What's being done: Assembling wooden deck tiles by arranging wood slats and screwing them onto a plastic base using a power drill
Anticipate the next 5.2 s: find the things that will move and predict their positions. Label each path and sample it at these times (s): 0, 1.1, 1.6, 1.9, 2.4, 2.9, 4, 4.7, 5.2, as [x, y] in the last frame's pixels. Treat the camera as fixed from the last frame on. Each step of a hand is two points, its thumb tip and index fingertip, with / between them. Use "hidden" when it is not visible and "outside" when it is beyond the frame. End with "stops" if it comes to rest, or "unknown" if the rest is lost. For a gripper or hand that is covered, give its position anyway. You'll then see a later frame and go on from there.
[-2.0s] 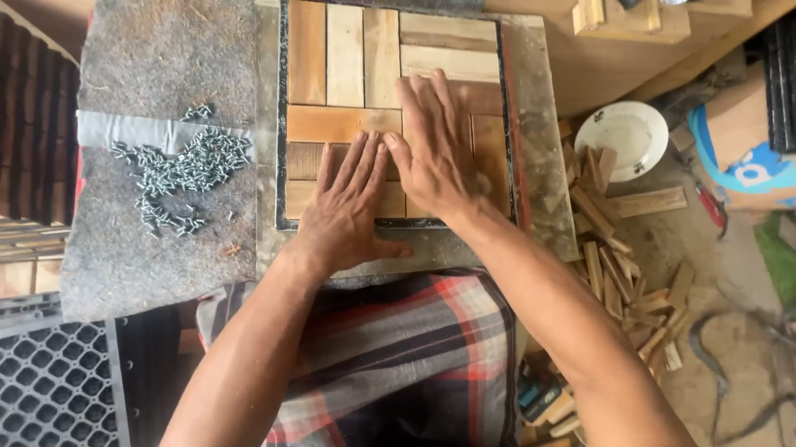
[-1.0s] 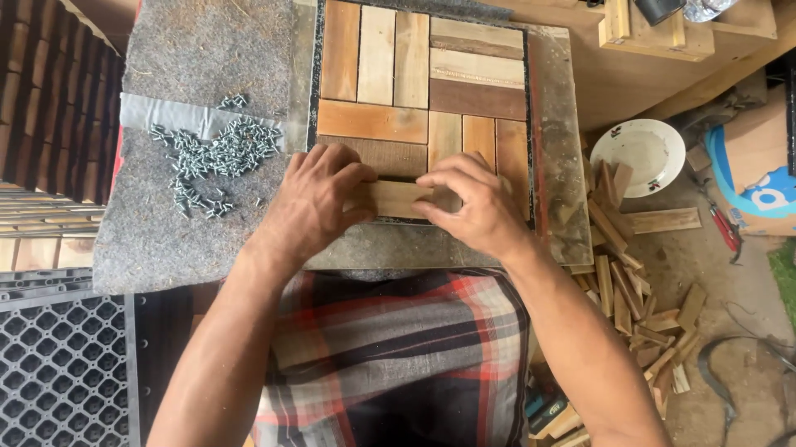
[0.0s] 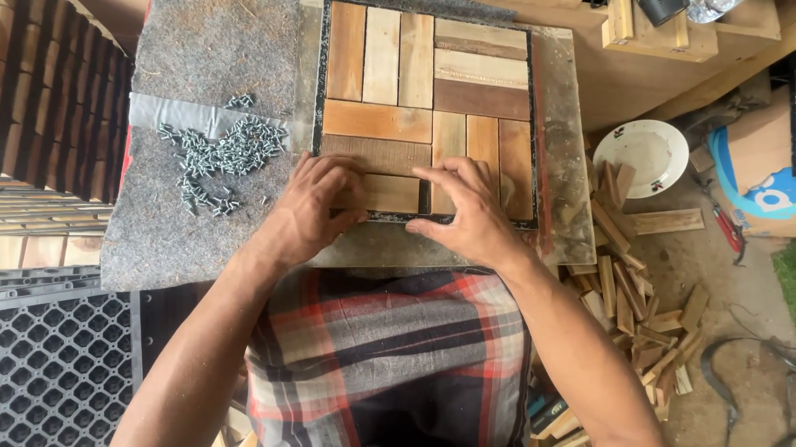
tan wooden slat: [373, 192] [381, 192] [387, 192] [391, 190] [381, 188] [377, 189] [370, 186] [383, 221] hidden
left hand: [360, 221]/[358, 192] [377, 215]/[380, 166] [384, 220]/[380, 181] [382, 204]/[378, 189] [379, 212]/[372, 171] [374, 229]/[361, 154] [336, 200]/[314, 161] [374, 273]/[342, 209] unknown
right hand: [414, 228]/[416, 171] [421, 223]/[421, 197] [423, 216]/[434, 180] [426, 213]/[431, 188] [419, 210]/[432, 171] [443, 232]/[427, 186] [443, 231]/[422, 184] [398, 237]/[411, 189] [626, 242]/[635, 226]

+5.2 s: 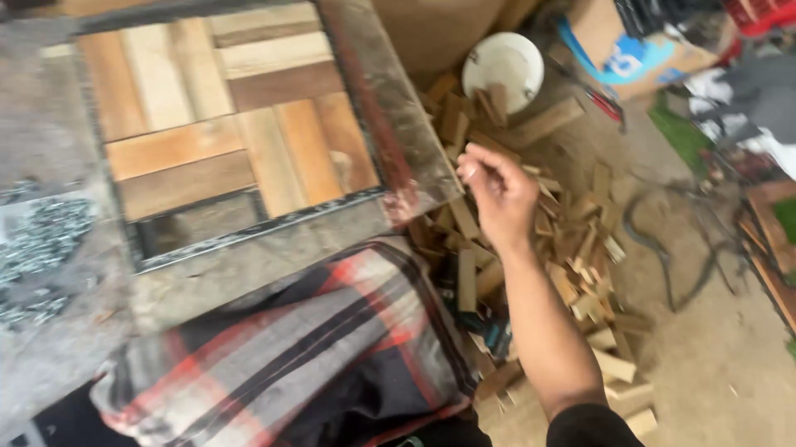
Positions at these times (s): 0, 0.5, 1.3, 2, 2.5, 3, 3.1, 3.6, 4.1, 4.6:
pale wooden slat: hidden hidden [221, 186] [207, 223] [203, 218] [219, 226] stops
black frame filled with wooden slats: [233, 115] [233, 115] [233, 115] [233, 115] [233, 115] [223, 101] [218, 99] [228, 118] [244, 129] [248, 133]
right hand: [466, 168]/[467, 150] [476, 222]/[478, 213] [276, 225]/[267, 191] [266, 242]/[243, 211] [261, 214]/[246, 192] [263, 200]/[249, 155] [264, 198]/[255, 147] [310, 145]/[328, 92] [319, 155]/[335, 106] [208, 45]/[211, 3]

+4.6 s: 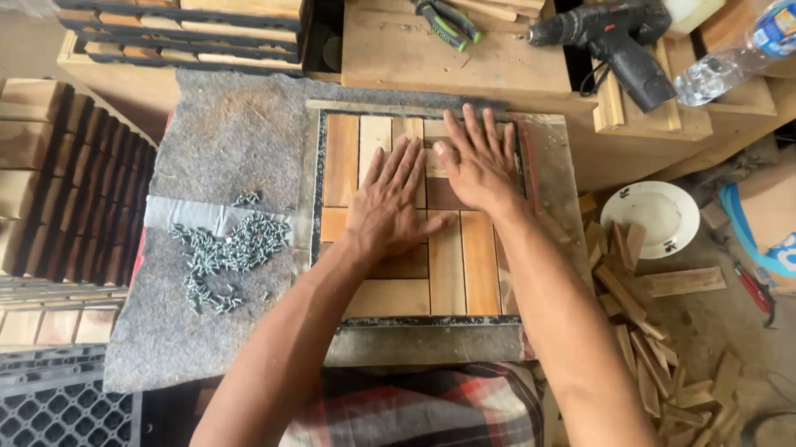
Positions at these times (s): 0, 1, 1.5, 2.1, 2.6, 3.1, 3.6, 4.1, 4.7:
black plastic grid base: [60, 420] [60, 420] outside outside [446, 271] [454, 218] [425, 248] [604, 177] [411, 175]
left hand: [453, 221]/[424, 154] outside outside outside [390, 430]/[436, 395] [401, 421]/[378, 340] [318, 354]/[316, 305] outside [376, 335]/[379, 290]
right hand: [436, 146]/[448, 113] outside/[94, 427] outside outside [716, 403]/[619, 357] [615, 437]/[624, 412] outside/[736, 347] outside [663, 367]/[686, 295]

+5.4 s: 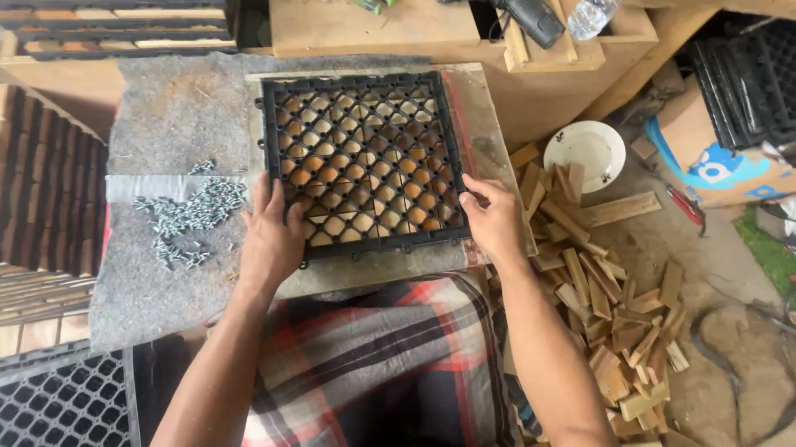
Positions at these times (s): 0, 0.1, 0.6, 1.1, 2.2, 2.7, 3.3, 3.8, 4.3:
black plastic grid base: [363, 161] [359, 160] [359, 146] [362, 150] [361, 156] [358, 154] [357, 136] [361, 156] [364, 161]
left hand: [296, 209]/[276, 182] [298, 204]/[277, 178] [296, 168]/[277, 145] [297, 182]/[278, 156] [294, 183]/[273, 173] [310, 173]/[299, 120] [372, 141]/[330, 109] [370, 82]/[337, 67] [360, 72]/[333, 75]
right hand: [459, 196]/[461, 174] [461, 193]/[461, 172] [457, 176]/[455, 155] [461, 185]/[458, 165] [443, 167]/[445, 147] [408, 176]/[403, 145] [407, 166]/[401, 134] [422, 123]/[419, 101] [416, 65]/[418, 62]

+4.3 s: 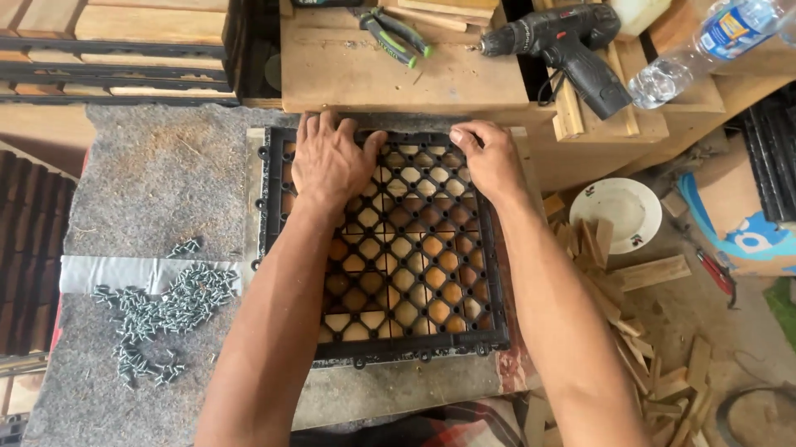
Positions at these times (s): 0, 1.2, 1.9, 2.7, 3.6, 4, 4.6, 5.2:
left hand: [385, 138]/[351, 135] [278, 136]/[273, 132] [261, 141]/[274, 134] [264, 138]/[271, 140] [361, 150]/[347, 141] [354, 139]/[335, 129] [269, 140]/[267, 123] [257, 139]/[257, 138]
right hand: [452, 134]/[454, 127] [449, 142]/[451, 142] [446, 137]/[445, 146] [445, 136]/[443, 147] [442, 143]/[447, 147] [406, 150]/[417, 136] stops

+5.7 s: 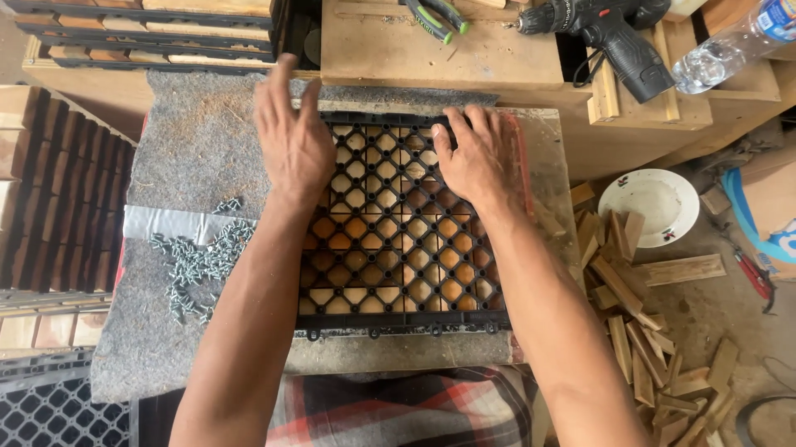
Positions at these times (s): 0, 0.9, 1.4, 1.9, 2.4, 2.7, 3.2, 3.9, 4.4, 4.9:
black plastic grid base: [398, 216] [399, 219] [395, 217] [396, 220] [398, 224] [401, 229] [395, 223] [401, 220] [395, 234] [393, 231]
brown wooden slat: hidden hidden hidden [628, 238] [592, 176] [571, 150] hidden hidden hidden hidden
light wooden slat: hidden hidden hidden hidden hidden hidden hidden hidden [610, 220] [399, 116]
left hand: [307, 108]/[319, 86] [409, 148]/[371, 107] [454, 158]/[407, 118] unknown
right hand: [437, 130]/[448, 112] [445, 201]/[445, 166] [449, 207]/[456, 190] [611, 242]/[606, 237] [611, 174]/[624, 164] [516, 161]/[509, 152] [570, 182]/[571, 184] [536, 222]/[542, 214] [618, 228]/[627, 231] [433, 122]/[426, 115]

